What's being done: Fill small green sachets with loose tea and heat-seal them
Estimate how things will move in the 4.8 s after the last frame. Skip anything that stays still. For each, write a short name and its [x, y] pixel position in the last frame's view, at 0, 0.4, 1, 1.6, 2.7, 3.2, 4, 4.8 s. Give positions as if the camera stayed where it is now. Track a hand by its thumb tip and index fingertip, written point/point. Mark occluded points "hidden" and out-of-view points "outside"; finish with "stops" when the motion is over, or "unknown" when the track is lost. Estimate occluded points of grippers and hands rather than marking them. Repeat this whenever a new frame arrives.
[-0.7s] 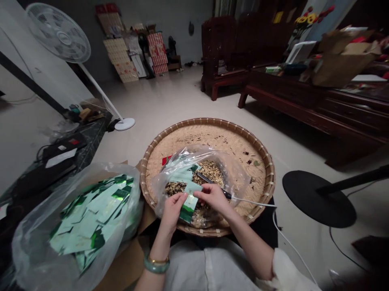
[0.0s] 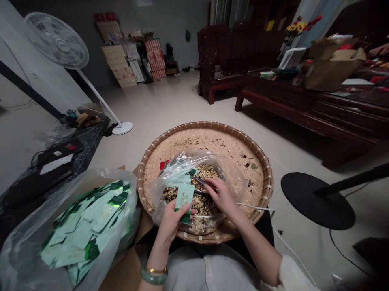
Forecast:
small green sachet: [184, 201] [181, 203] [187, 208] [187, 211] [187, 210] [188, 211] [190, 217] hidden
black handheld heat sealer: [205, 188] [204, 189] [197, 191] [195, 194] [195, 193] [195, 193] [216, 197] [216, 197]
left hand: [193, 204]/[190, 201] [190, 206]/[188, 203] [194, 206]/[192, 205] [184, 199]/[191, 206] [185, 199]/[192, 208] [186, 199]/[192, 208] [189, 204]/[191, 217] [166, 199]/[167, 191]
right hand: [205, 188]/[201, 183] [208, 197]/[204, 183] [199, 199]/[194, 192] [198, 197]/[197, 201] [196, 198]/[198, 202] [197, 197]/[198, 202] [188, 193]/[194, 202] [188, 182]/[186, 178]

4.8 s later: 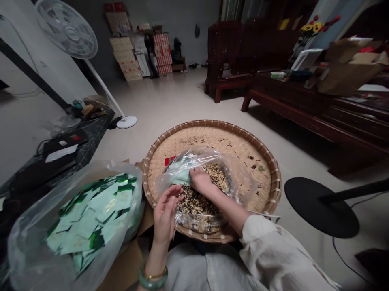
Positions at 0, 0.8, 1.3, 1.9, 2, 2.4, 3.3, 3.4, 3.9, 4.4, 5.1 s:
small green sachet: hidden [185, 173] [184, 186] [181, 186] [182, 186] [185, 193] [192, 195] [194, 194] [190, 197] [198, 203] [200, 204]
left hand: [175, 196]/[175, 187] [173, 192]/[172, 186] [177, 191]/[178, 189] [169, 191]/[170, 191] [171, 192]/[172, 192] [184, 196]/[180, 191] [191, 200]/[185, 194] [191, 200]/[185, 194] [180, 198]/[183, 194] [185, 200]/[189, 196] [196, 211]/[200, 194]
right hand: [194, 180]/[192, 176] [195, 176]/[193, 177] [200, 186]/[199, 188] [197, 173]/[192, 171] [197, 174]/[191, 173] [197, 182]/[193, 172] [204, 187]/[200, 180] [203, 187]/[202, 181] [205, 192]/[202, 195] [199, 202]/[198, 209] [203, 204]/[198, 211]

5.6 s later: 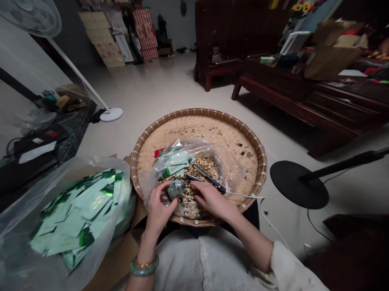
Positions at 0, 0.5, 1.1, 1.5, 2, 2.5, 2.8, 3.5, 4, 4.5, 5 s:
left hand: [175, 197]/[170, 183] [173, 195]/[166, 183] [176, 195]/[171, 181] [180, 196]/[176, 182] [181, 195]/[177, 181] [180, 194]/[176, 181] [175, 193]/[170, 181] [174, 194]/[170, 182] [179, 196]/[175, 182] stops
right hand: [196, 196]/[188, 185] [188, 197]/[184, 188] [195, 185]/[192, 181] [191, 185]/[184, 181] [188, 188]/[175, 177] [190, 182]/[177, 173] [202, 192]/[194, 186] [196, 189]/[190, 186] [186, 186]/[181, 176] [182, 192]/[176, 185] [184, 192]/[177, 182]

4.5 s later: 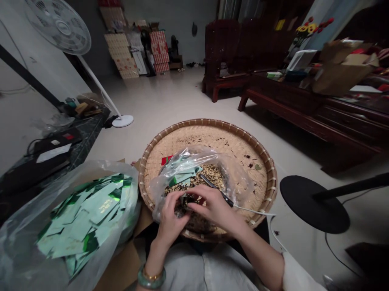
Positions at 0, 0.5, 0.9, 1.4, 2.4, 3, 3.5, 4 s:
left hand: [185, 209]/[185, 193] [186, 209]/[186, 191] [184, 207]/[181, 189] [184, 207]/[181, 189] [186, 209]/[189, 193] [187, 205]/[183, 192] [191, 205]/[185, 190] [193, 206]/[190, 190]
right hand: [190, 202]/[185, 194] [192, 203]/[186, 192] [204, 194]/[198, 190] [202, 204]/[195, 200] [196, 204]/[193, 206] [196, 212]/[188, 203] [220, 179]/[213, 176] [220, 180]/[215, 180]

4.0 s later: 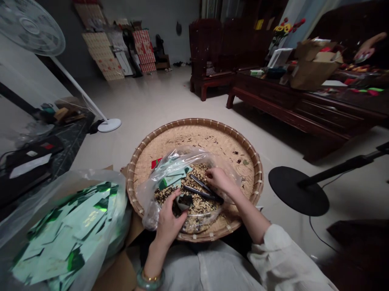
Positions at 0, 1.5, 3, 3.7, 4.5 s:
small green sachet: [182, 204] [174, 209] [186, 213] [171, 212] [182, 211]
left hand: [183, 208]/[179, 192] [179, 211]/[174, 195] [174, 219]/[182, 207] [173, 215]/[176, 207] [174, 216]/[179, 206]
right hand: [210, 179]/[205, 179] [190, 201]/[185, 197] [190, 214]/[192, 218] [195, 199]/[190, 197] [188, 211]/[190, 213]

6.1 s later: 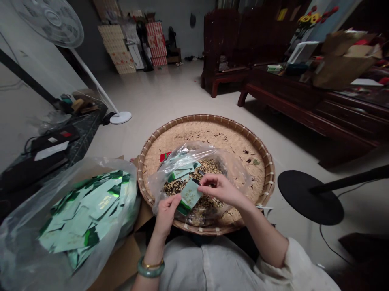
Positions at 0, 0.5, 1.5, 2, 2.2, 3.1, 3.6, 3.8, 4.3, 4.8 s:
small green sachet: [189, 197] [186, 194] [190, 212] [184, 200] [181, 200] [190, 209] stops
black handheld heat sealer: [205, 183] [205, 183] [205, 183] [206, 183] [206, 181] [198, 189] stops
left hand: [181, 196]/[185, 194] [177, 193]/[182, 191] [203, 210]/[197, 208] [192, 196]/[189, 195] [189, 195]/[188, 194] [189, 193]/[195, 204] [190, 194]/[193, 206] [190, 194]/[192, 207] [192, 195]/[191, 210] [192, 195]/[191, 211]
right hand: [197, 188]/[201, 190] [196, 184]/[195, 174] [184, 192]/[190, 197] [210, 192]/[208, 176] [207, 188]/[206, 172] [200, 194]/[197, 193] [200, 192]/[199, 190] [199, 190]/[199, 194] [198, 192]/[201, 195] [200, 189]/[203, 193]

